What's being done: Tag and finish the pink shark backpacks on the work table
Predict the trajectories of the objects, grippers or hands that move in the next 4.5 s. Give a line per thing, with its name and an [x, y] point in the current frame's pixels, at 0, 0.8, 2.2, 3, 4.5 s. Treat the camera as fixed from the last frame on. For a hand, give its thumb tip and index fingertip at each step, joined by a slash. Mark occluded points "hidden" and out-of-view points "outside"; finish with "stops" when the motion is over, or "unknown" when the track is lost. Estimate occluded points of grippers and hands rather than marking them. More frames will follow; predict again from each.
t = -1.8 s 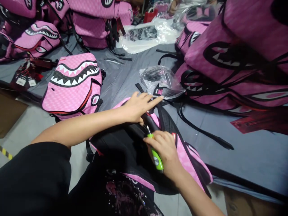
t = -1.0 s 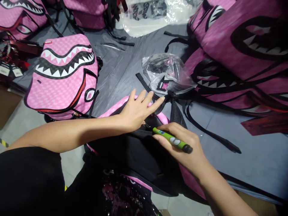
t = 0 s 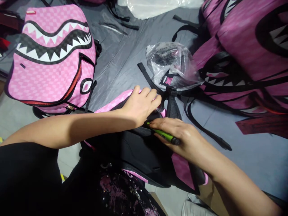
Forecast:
pink shark backpack: [142, 144] [143, 144] [144, 149] [149, 150] [140, 148]
green pen-shaped tool: [164, 134] [163, 133] [164, 139] [161, 135] [142, 126]
left hand: [147, 113]/[160, 97] [147, 112]/[159, 96] [130, 120]/[158, 93] [123, 106]/[151, 91] [127, 106]/[148, 90]
right hand: [159, 132]/[150, 130] [157, 132]/[154, 129] [158, 135]/[152, 131] [153, 133]/[148, 129] [135, 123]/[132, 119]

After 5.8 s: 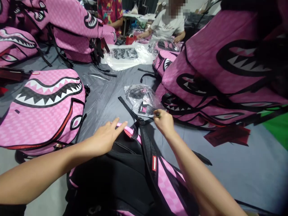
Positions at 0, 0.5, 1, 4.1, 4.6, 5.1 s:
pink shark backpack: [130, 177] [129, 170] [126, 183] [108, 100] [110, 81] [110, 81]
pink shark backpack: [45, 109] [45, 109] [45, 109] [47, 110] outside [125, 176]
green pen-shaped tool: [158, 115] [154, 108] [139, 154] [124, 123] [108, 123] [177, 154]
small black tag card: [147, 110] [148, 109] [125, 150] hidden hidden hidden
left hand: [109, 138]/[126, 123] [111, 137]/[126, 123] [112, 142]/[116, 122] [59, 132]/[56, 129] unknown
right hand: [155, 114]/[154, 115] [145, 108]/[149, 111] [136, 152]/[129, 151] [121, 121]/[122, 108] [99, 124]/[101, 113] [168, 154]/[169, 139]

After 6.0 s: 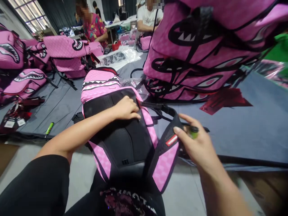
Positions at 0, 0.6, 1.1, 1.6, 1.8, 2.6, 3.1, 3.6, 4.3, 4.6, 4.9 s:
pink shark backpack: [126, 135] [121, 130] [118, 128] [117, 126] [116, 127] [115, 127] [115, 126] [118, 131] [135, 162] [135, 158] [135, 155]
green pen-shaped tool: [193, 131] [197, 125] [167, 125] [157, 121] [156, 121] [155, 119] [155, 120] [158, 124] [137, 141] [133, 157] [131, 147]
left hand: [143, 119]/[134, 115] [138, 126]/[136, 117] [137, 125]/[136, 121] [136, 123]/[135, 124] [136, 123]/[135, 124] [136, 122]/[135, 123] [136, 122]/[135, 123] [134, 122]/[132, 117] [117, 126]/[118, 118] [120, 133]/[123, 114] [121, 138]/[124, 114]
right hand: [172, 128]/[178, 116] [218, 109]/[187, 109] [153, 121]/[155, 122] [143, 120]/[145, 124] [143, 120]/[144, 124] [142, 118]/[144, 124] [142, 118]/[144, 124] [145, 121]/[147, 118] [131, 138]/[126, 135] [128, 149]/[122, 149] [124, 150]/[122, 140]

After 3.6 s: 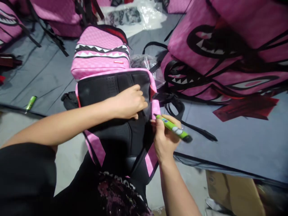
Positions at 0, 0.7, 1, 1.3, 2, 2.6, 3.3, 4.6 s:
pink shark backpack: [117, 123] [135, 170] [133, 158] [134, 155] [127, 152] [124, 150] [122, 149] [131, 153]
green pen-shaped tool: [173, 128] [141, 144] [132, 162] [133, 152] [130, 131] [127, 132] [128, 133] [116, 132]
left hand: [138, 115]/[137, 108] [118, 123]/[122, 111] [119, 126]/[127, 103] [119, 131]/[129, 105] [119, 121]/[127, 103] [118, 119]/[127, 103] [118, 120]/[127, 103] [103, 127]/[114, 99]
right hand: [156, 120]/[159, 116] [133, 138]/[128, 134] [127, 150]/[120, 150] [122, 151]/[121, 140] [123, 136]/[121, 129] [122, 133]/[118, 131] [122, 132]/[119, 131] [110, 133]/[105, 129]

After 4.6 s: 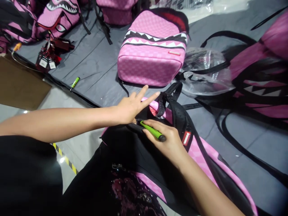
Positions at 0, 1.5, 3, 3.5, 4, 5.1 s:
pink shark backpack: [164, 159] [162, 156] [157, 126] [157, 125] [155, 126] [139, 150]
green pen-shaped tool: [152, 130] [147, 127] hidden hidden hidden [210, 145]
left hand: [134, 121]/[158, 94] [133, 112]/[158, 96] [130, 112]/[155, 98] [128, 111]/[155, 99] [128, 112]/[153, 99] [163, 112]/[159, 112]
right hand: [145, 129]/[140, 123] [140, 124]/[138, 120] [201, 81]/[199, 81] [197, 80]/[197, 80] unknown

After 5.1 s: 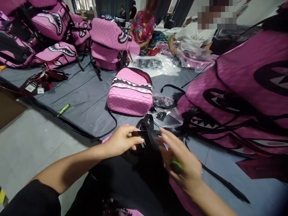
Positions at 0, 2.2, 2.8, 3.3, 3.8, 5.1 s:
pink shark backpack: [133, 177] [137, 169] [113, 162] [113, 147] [111, 149] [111, 149]
green pen-shaped tool: [176, 165] hidden [170, 137] [165, 121] [162, 110] outside
clear plastic bag of tags: [166, 112] [166, 112] [166, 112] [166, 112] [162, 109] outside
left hand: [146, 141]/[144, 140] [117, 152]/[116, 143] [81, 156]/[78, 141] [88, 134]/[90, 126] [79, 102]/[79, 109] unknown
right hand: [159, 149]/[153, 139] [154, 162]/[149, 162] [169, 135]/[166, 129] unknown

